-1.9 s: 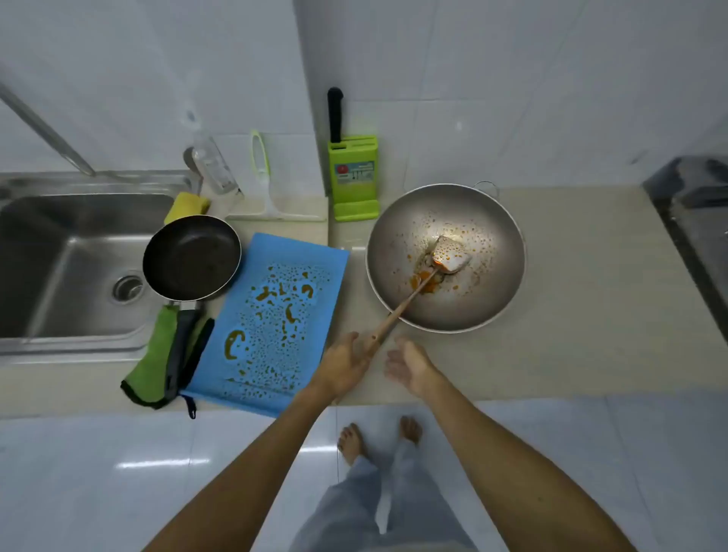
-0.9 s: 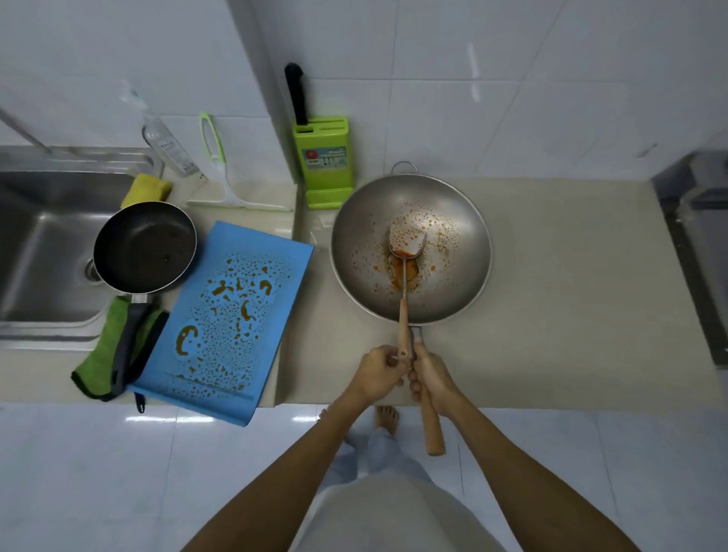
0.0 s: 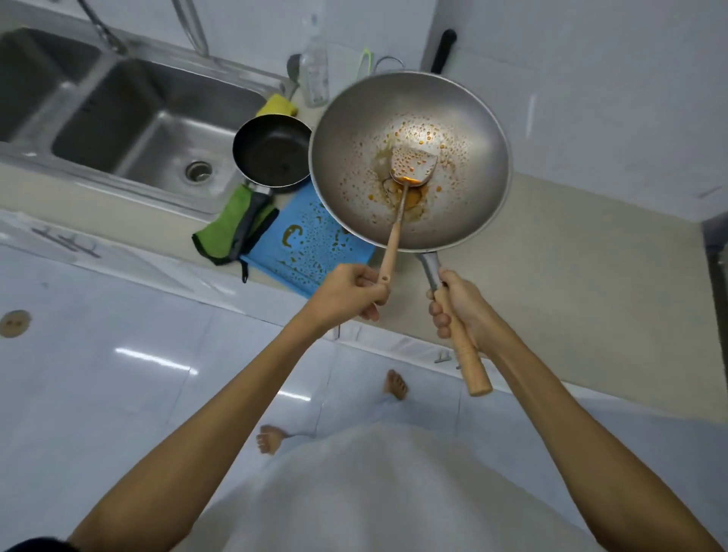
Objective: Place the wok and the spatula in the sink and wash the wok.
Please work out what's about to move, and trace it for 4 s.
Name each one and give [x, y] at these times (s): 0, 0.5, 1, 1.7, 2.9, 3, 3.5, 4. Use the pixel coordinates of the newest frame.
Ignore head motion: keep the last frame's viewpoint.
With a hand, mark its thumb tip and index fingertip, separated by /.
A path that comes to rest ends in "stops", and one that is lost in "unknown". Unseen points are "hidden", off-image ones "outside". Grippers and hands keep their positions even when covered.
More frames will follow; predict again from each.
steel wok with wooden handle: [409, 163] [166, 149] [92, 111] [100, 84] [101, 91] [101, 92] [73, 75] [95, 88]
metal spatula with wooden handle: [399, 215] [146, 212] [70, 145] [72, 107] [71, 118] [75, 120] [98, 130] [132, 119]
left hand: [384, 294]/[384, 292] [148, 278]/[154, 287] [69, 198]/[70, 205] [45, 157]/[48, 160] [39, 143]/[40, 157] [41, 147]/[41, 160] [48, 141]/[49, 150] [52, 170]/[71, 166]
right hand: [441, 269]/[430, 295] [237, 250]/[230, 281] [150, 190]/[148, 214] [118, 163]/[98, 180] [74, 159]/[72, 182] [73, 160]/[71, 182] [88, 148]/[79, 149] [120, 153]/[125, 162]

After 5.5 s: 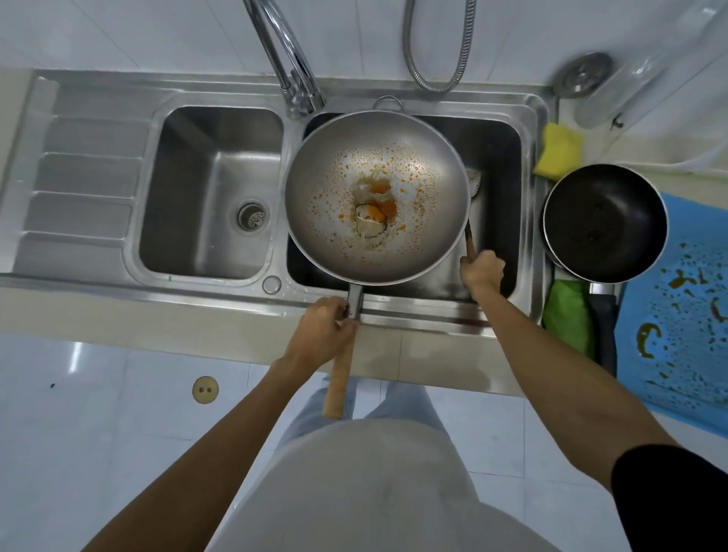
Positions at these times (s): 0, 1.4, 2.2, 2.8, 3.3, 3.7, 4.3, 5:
metal spatula with wooden handle: [469, 231] [424, 260] stops
chrome faucet lever: [296, 84] [296, 84] [296, 84] [297, 102] stops
left hand: [350, 321]/[345, 313] [288, 200]/[279, 179] [300, 97]/[287, 52] [295, 111]/[298, 85] [289, 116]/[294, 98] [288, 117]/[292, 91] [295, 151]/[285, 102] [296, 148]/[285, 96]
right hand: [466, 257]/[475, 264] [448, 255]/[439, 255] [444, 250]/[451, 243] stops

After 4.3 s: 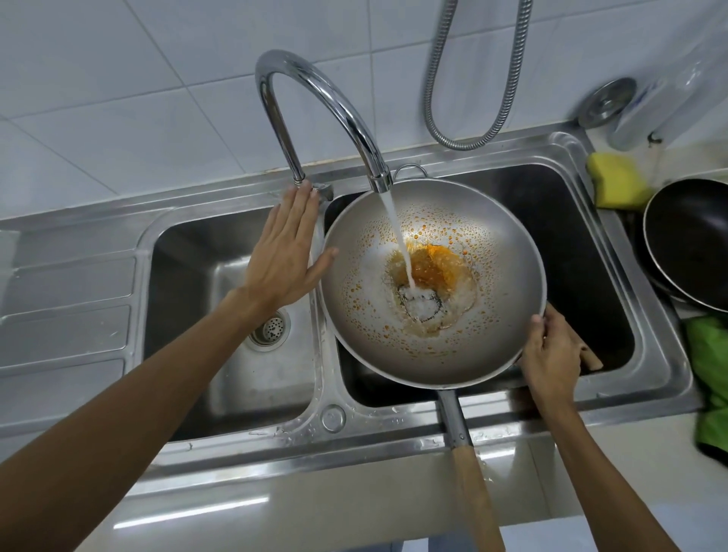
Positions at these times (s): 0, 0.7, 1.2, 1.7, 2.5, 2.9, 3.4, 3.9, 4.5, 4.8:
yellow sponge: [618, 181] [618, 181] [618, 181] [618, 181] [618, 181] [618, 181] [597, 161] [474, 318] [459, 326] [450, 348]
chrome faucet lever: [325, 192] [325, 192] [325, 193] [326, 188] [320, 172] stops
left hand: [334, 245]/[311, 193] [333, 241]/[310, 187] [329, 240]/[309, 186] [336, 214]/[313, 164] [347, 321]/[319, 287] [340, 324]/[320, 287] [344, 326]/[322, 291] [341, 324]/[318, 292] stops
right hand: [537, 316]/[534, 309] [539, 316]/[536, 305] [537, 316]/[536, 306] [539, 315]/[538, 304] [538, 316]/[538, 305] [556, 272]/[581, 249] [597, 185]/[611, 158] [484, 328]/[469, 311] [469, 332]/[464, 325] [463, 353]/[446, 341]

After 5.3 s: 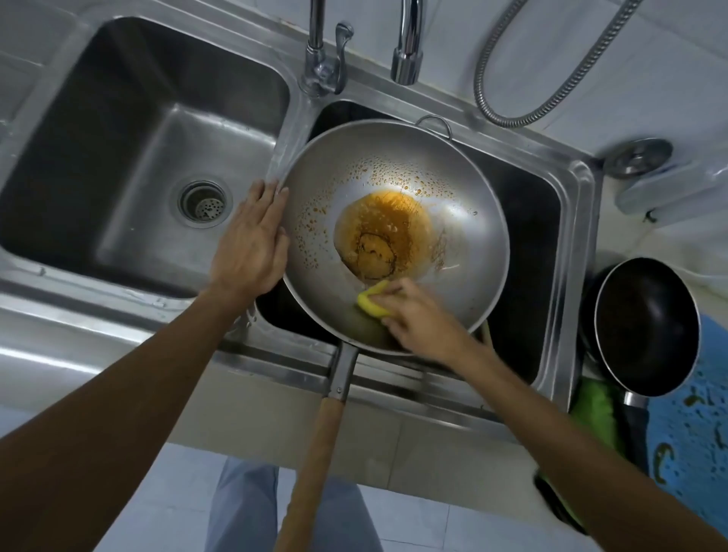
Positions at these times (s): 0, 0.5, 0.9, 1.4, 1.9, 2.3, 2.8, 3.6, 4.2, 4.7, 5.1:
yellow sponge: [374, 300] [403, 169] [370, 150] [341, 161] [304, 202] [299, 238] [370, 268] [313, 151] [300, 227] [445, 196] [304, 232]
right hand: [386, 322]/[371, 295] [417, 192]/[406, 166] [364, 165]/[372, 142] [341, 177]/[344, 154] [316, 219]/[304, 197] [306, 260]/[296, 238] [384, 281]/[374, 259] [321, 171]/[319, 143] [302, 244]/[301, 221] [462, 225]/[445, 188] [325, 259]/[314, 219]

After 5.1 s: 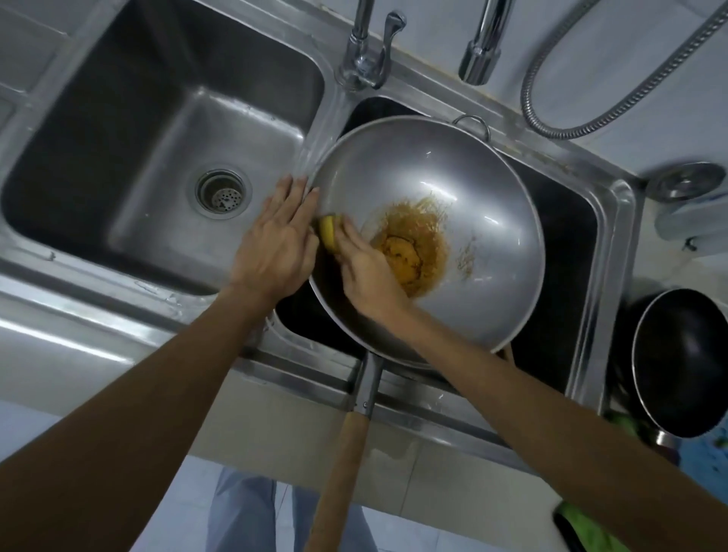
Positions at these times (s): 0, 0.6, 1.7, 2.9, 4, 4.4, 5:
steel wok with wooden handle: [423, 241] [424, 242] [423, 242] [417, 244] [419, 244] [427, 248] [556, 272]
yellow sponge: [329, 233] [430, 196] [404, 199] [535, 215] [647, 243] stops
left hand: [308, 230]/[308, 189] [308, 229]/[308, 188] [306, 228]/[309, 188] [310, 229]/[309, 189] [308, 229]/[309, 190] [309, 231]/[313, 182] [412, 390]/[399, 321]
right hand: [348, 264]/[340, 221] [436, 221]/[431, 187] [387, 234]/[399, 199] [530, 224]/[538, 199] [511, 288]/[538, 269] [510, 304]/[534, 271] [673, 315]/outside

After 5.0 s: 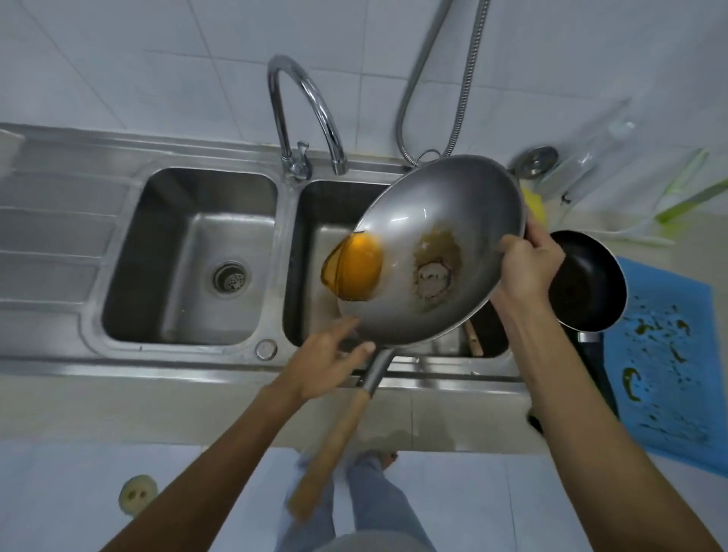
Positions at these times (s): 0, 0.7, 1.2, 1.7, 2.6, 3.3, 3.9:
steel wok with wooden handle: [432, 250] [412, 251] [393, 295] [368, 286] [382, 281] [386, 279] [426, 290]
left hand: [372, 345]/[360, 313] [322, 354]/[338, 341] [239, 317]/[278, 315] [238, 282]/[268, 246] [313, 182]/[314, 135] [295, 196]/[302, 161] [291, 286]/[255, 303]
right hand: [495, 251]/[512, 205] [450, 179]/[468, 164] [488, 260]/[486, 269] [458, 281]/[455, 279] [481, 258]/[482, 265] [487, 259]/[489, 269] [539, 246]/[545, 257]

